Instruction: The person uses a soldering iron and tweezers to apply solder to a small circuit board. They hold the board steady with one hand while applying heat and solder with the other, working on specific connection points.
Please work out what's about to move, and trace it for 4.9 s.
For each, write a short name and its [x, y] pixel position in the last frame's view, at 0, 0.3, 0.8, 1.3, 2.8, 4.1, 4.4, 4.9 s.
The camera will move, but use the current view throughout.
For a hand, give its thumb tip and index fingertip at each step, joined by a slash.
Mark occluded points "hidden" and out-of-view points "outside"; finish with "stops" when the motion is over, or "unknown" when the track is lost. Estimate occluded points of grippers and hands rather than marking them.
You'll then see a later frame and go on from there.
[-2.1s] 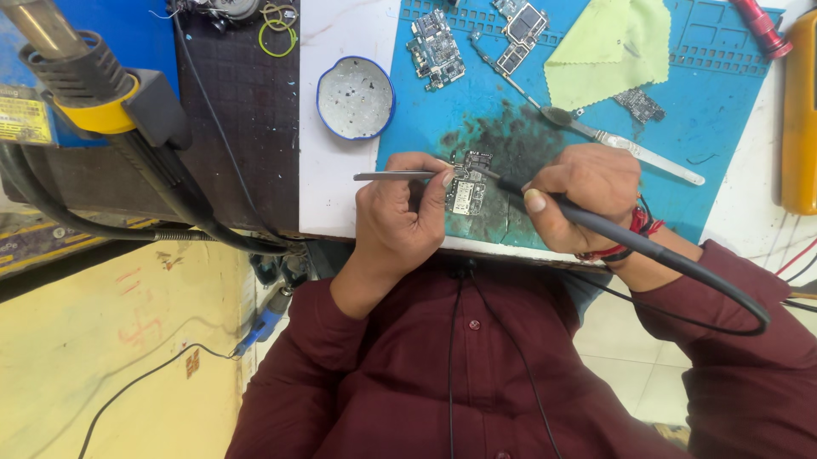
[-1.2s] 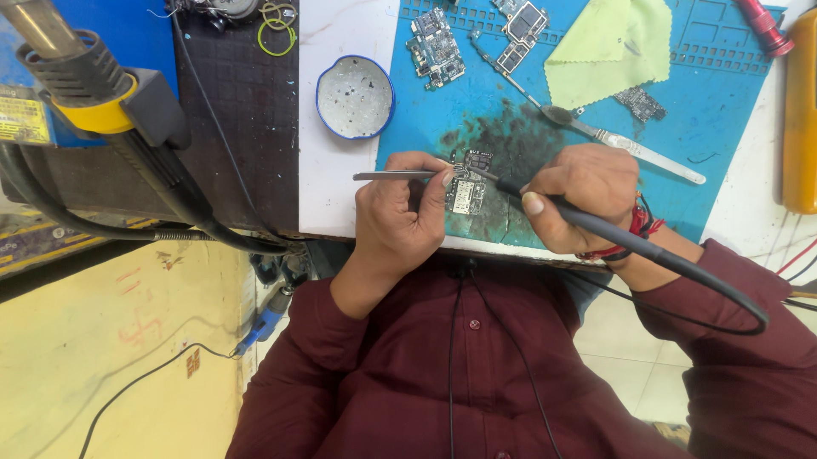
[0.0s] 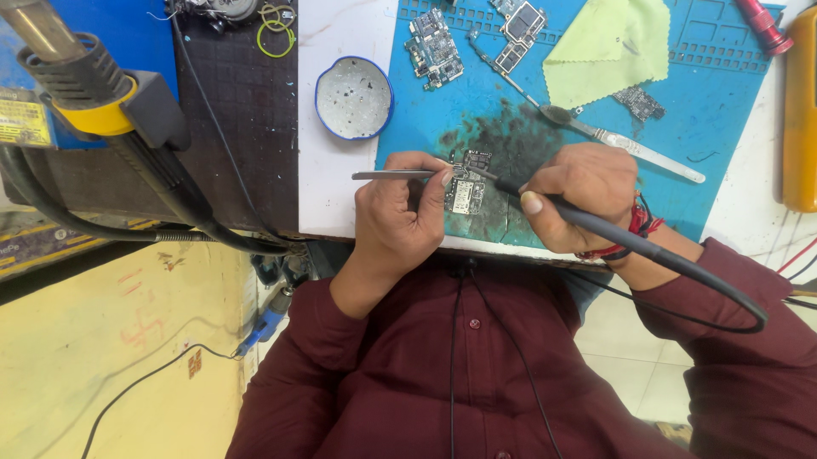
black soldering iron: [599, 226] [600, 222] [600, 217] [602, 207] [619, 172] [622, 138] [624, 127] [595, 147]
metal tweezers: [401, 175] [401, 172] [401, 168] [401, 160] [410, 128] [408, 96] [408, 87] [407, 136]
left hand: [448, 170]/[436, 166] [448, 168]/[436, 164] [448, 165]/[436, 160] [448, 155]/[439, 151] [459, 124]/[447, 119] [456, 92]/[447, 87] [456, 83]/[445, 78] [453, 125]/[444, 118]
right hand: [529, 186]/[537, 189] [529, 184]/[538, 187] [531, 176]/[539, 182] [531, 169]/[541, 174] [544, 137]/[553, 140] [546, 103]/[558, 105] [549, 93]/[559, 95] [540, 126]/[561, 100]

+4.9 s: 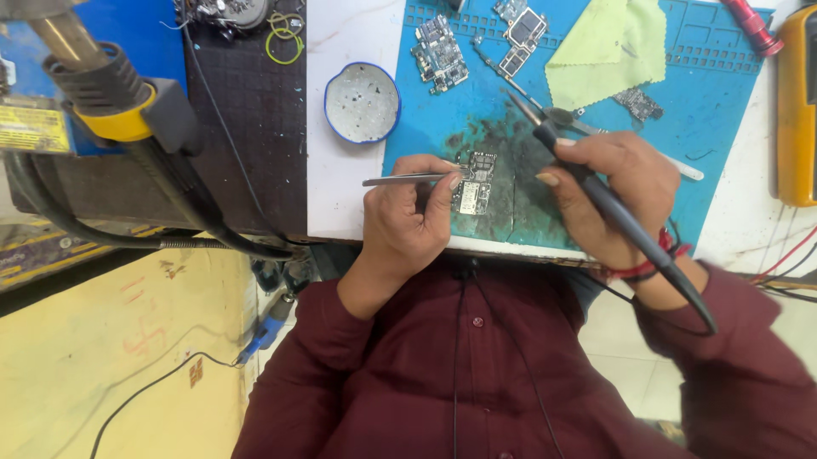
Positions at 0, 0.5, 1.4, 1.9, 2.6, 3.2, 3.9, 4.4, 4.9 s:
black soldering iron: [597, 194] [548, 263] [538, 260] [537, 260] [536, 257] [536, 257] [532, 257] stops
metal tweezers: [410, 179] [408, 194] stops
left hand: [456, 168]/[447, 162] [446, 189]/[436, 182] stops
right hand: [542, 171]/[563, 148] [510, 227]/[521, 219] [499, 224]/[510, 218] stops

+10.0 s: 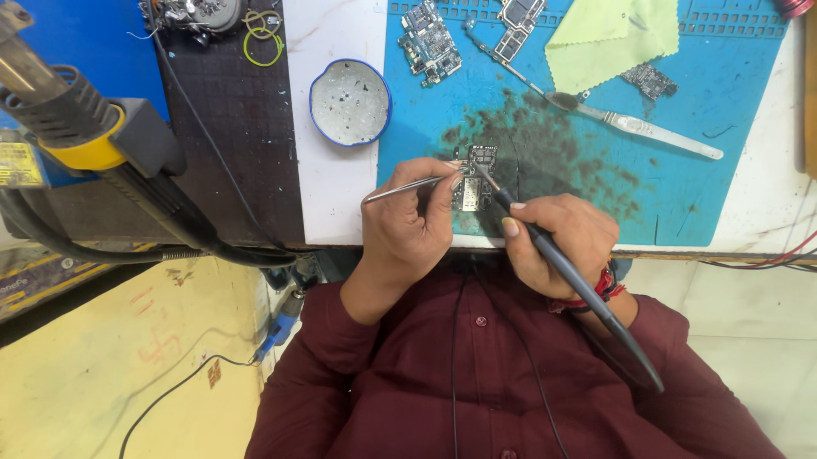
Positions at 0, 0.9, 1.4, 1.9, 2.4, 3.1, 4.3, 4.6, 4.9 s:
black soldering iron: [550, 252] [569, 253] [564, 253] [562, 252] [555, 251] [558, 253] stops

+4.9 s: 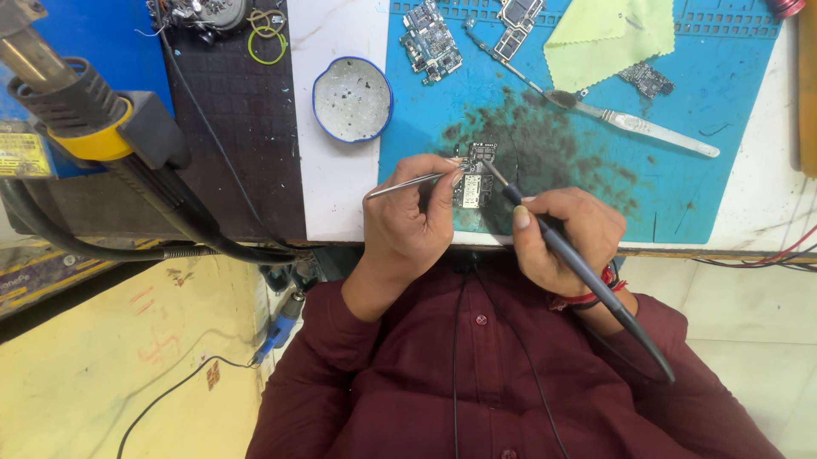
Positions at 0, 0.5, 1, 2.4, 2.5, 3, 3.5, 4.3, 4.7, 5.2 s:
right hand: [522, 204]/[533, 202] [516, 204]/[530, 200] [512, 204]/[524, 199] [508, 203]/[524, 192] stops

